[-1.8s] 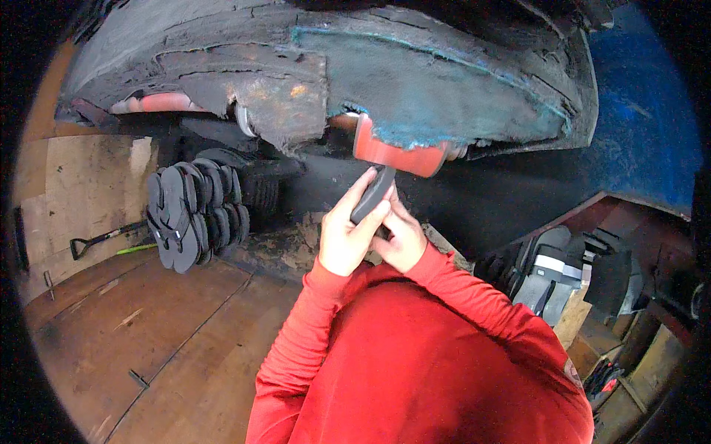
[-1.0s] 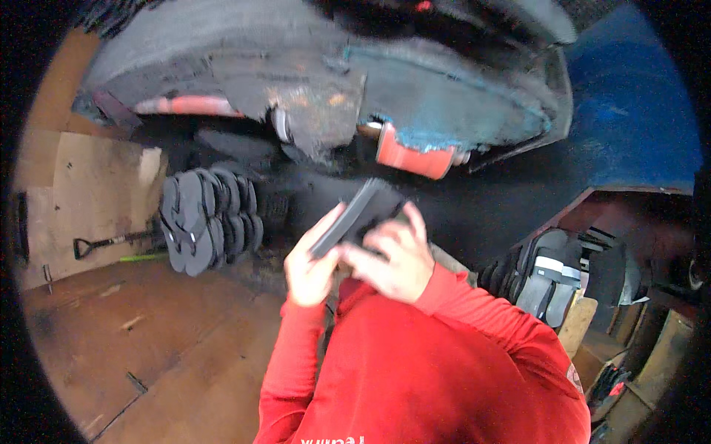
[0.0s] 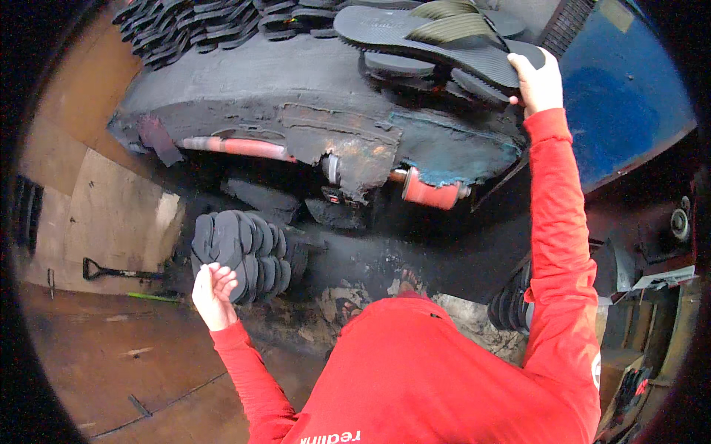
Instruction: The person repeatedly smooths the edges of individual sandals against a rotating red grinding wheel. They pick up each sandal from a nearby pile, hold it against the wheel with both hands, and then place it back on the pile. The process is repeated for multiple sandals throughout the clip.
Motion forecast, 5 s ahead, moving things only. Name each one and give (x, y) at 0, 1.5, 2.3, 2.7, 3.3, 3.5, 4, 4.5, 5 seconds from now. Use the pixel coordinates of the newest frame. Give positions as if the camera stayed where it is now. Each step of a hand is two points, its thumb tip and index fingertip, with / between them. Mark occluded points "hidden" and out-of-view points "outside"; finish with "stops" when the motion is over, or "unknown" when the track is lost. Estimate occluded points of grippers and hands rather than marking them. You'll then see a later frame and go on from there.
black flip-flop with olive straps: (439, 39) hidden hidden hidden (349, 30) stops
black flip-flop with black straps: (227, 246) (416, 238) (399, 233) (383, 264) (381, 241) (374, 251) (387, 249) (382, 285) (383, 282)
left hand: (201, 266)/(213, 264) (411, 240)/(406, 228) (414, 231)/(405, 216) (386, 277)/(383, 249) (407, 233)/(400, 213) (406, 246)/(401, 219) (403, 264)/(401, 226) (378, 330)/(366, 301) (419, 236)/(417, 222)
right hand: (507, 50)/(522, 43) (394, 265)/(405, 234) (392, 259)/(399, 232) (407, 239)/(405, 222) (412, 223)/(404, 216) (411, 226)/(404, 213) (417, 226)/(406, 215) (399, 281)/(420, 220) (405, 249)/(400, 219)

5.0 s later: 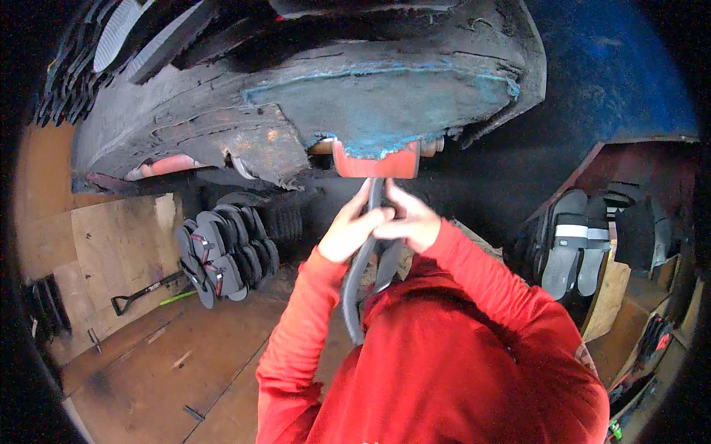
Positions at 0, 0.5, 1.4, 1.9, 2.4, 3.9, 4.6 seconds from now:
black flip-flop with black straps: (364, 255) (373, 202) (374, 201) (373, 196) (348, 216) (360, 232) (367, 242)
left hand: (387, 208)/(387, 181) (384, 205)/(367, 187) (382, 204)/(369, 186) (381, 204)/(365, 184) (340, 247)/(327, 219) (354, 280)/(338, 251) (388, 237)/(360, 190)
right hand: (371, 229)/(365, 182) (371, 236)/(378, 185) (375, 218)/(372, 194) (373, 216)/(382, 175) (383, 186)/(371, 179) (380, 200)/(377, 183) (371, 215)/(382, 178)

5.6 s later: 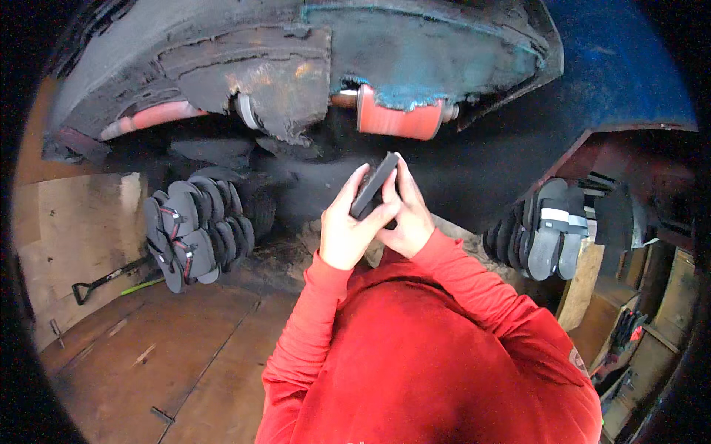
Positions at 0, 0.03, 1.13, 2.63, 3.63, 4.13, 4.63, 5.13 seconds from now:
black flip-flop with black straps: (374, 186) (374, 183) (381, 172) hidden hidden hidden hidden hidden
black flip-flop with black straps: (161, 245) (161, 245) (161, 245) (161, 245) (349, 198) (352, 171) (352, 174) (356, 194)
left hand: (390, 210)/(363, 171) (390, 203)/(365, 168) (389, 174)/(372, 153) (167, 266)/(177, 286) (347, 211)/(342, 190) (380, 162)/(366, 156) (373, 175)/(361, 156) (372, 204)/(357, 177)
right hand: (366, 231)/(382, 161) (366, 225)/(378, 164) (380, 216)/(382, 162) unknown

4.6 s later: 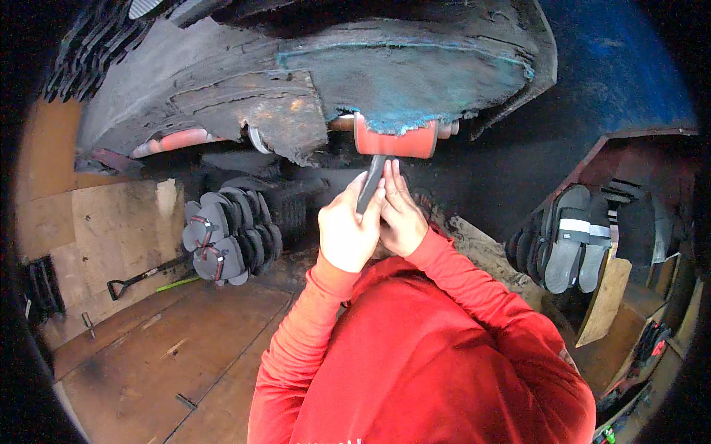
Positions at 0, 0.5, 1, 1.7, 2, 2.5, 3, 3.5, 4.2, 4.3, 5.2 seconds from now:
black flip-flop with black straps: (371, 184) (376, 204) (354, 221) (352, 215) (353, 214) (364, 213) (367, 234) (370, 235) (381, 180) (386, 172) (383, 184)
left hand: (378, 193)/(368, 174) (377, 220)/(363, 195) (349, 257)/(339, 220) (360, 235)/(354, 185) (350, 250)/(345, 197) (357, 265)/(355, 211) (357, 293)/(341, 260) (391, 180)/(390, 171) (392, 169)/(379, 168) (396, 163)/(384, 166) (392, 184)/(378, 170)
right hand: (370, 222)/(367, 185) (370, 223)/(365, 207) (377, 185)/(368, 159) (383, 175)/(377, 164) (385, 179)/(384, 159) (384, 185)/(395, 153) (379, 242)/(407, 168) (377, 213)/(372, 167) (370, 230)/(370, 188) (375, 221)/(372, 178) (398, 202)/(382, 179)

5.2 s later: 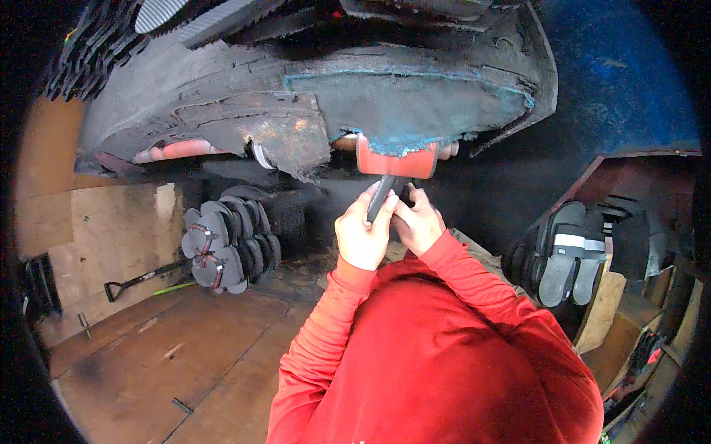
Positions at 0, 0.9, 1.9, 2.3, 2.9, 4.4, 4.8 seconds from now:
black flip-flop with black straps: (382, 198) (378, 194) (368, 234) (376, 229) (385, 195) stops
left hand: (391, 201)/(378, 186) (384, 197)/(370, 187) (361, 278)/(349, 252) (377, 269)/(359, 243) (392, 185)/(377, 190) (388, 201)/(372, 183) (387, 198)/(371, 183)
right hand: (396, 217)/(382, 194) (397, 182)/(388, 175) (387, 202)/(386, 172) (378, 240)/(390, 184) (379, 239)/(371, 193) (384, 239)/(375, 199) (387, 235)/(374, 199)

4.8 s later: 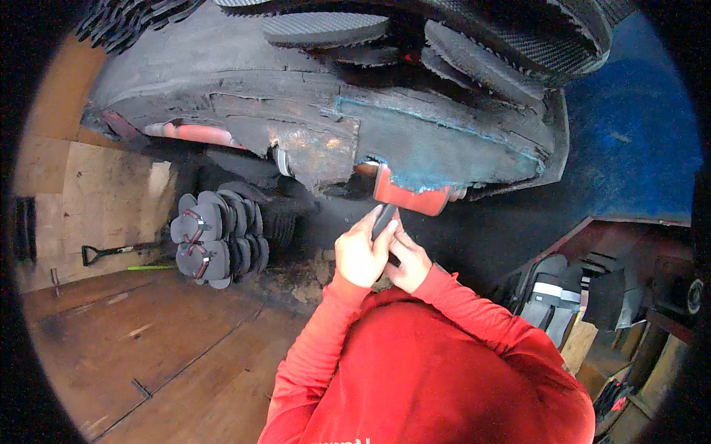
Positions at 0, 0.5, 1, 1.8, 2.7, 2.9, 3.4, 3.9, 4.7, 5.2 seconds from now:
black flip-flop with black straps: (384, 221) (389, 218) (295, 323) outside outside outside outside outside hidden hidden
black flip-flop with red straps: (196, 223) (196, 223) (196, 223) (196, 223) (196, 223) (196, 223) (196, 223) (196, 223) (194, 221) (360, 240)
left hand: (391, 225)/(377, 209) (395, 217)/(383, 207) (299, 310)/(298, 287) outside outside (303, 35)/outside (395, 46)/outside (347, 7)/outside (216, 219)/(222, 211) (367, 246)/(359, 228)
right hand: (380, 259)/(376, 224) (385, 257)/(387, 218) (333, 337)/(329, 278) (531, 45)/outside (532, 88)/(611, 8) (484, 94)/(668, 88) (471, 82)/(617, 46) (564, 57)/outside (367, 283)/(366, 265) (347, 280)/(369, 231)

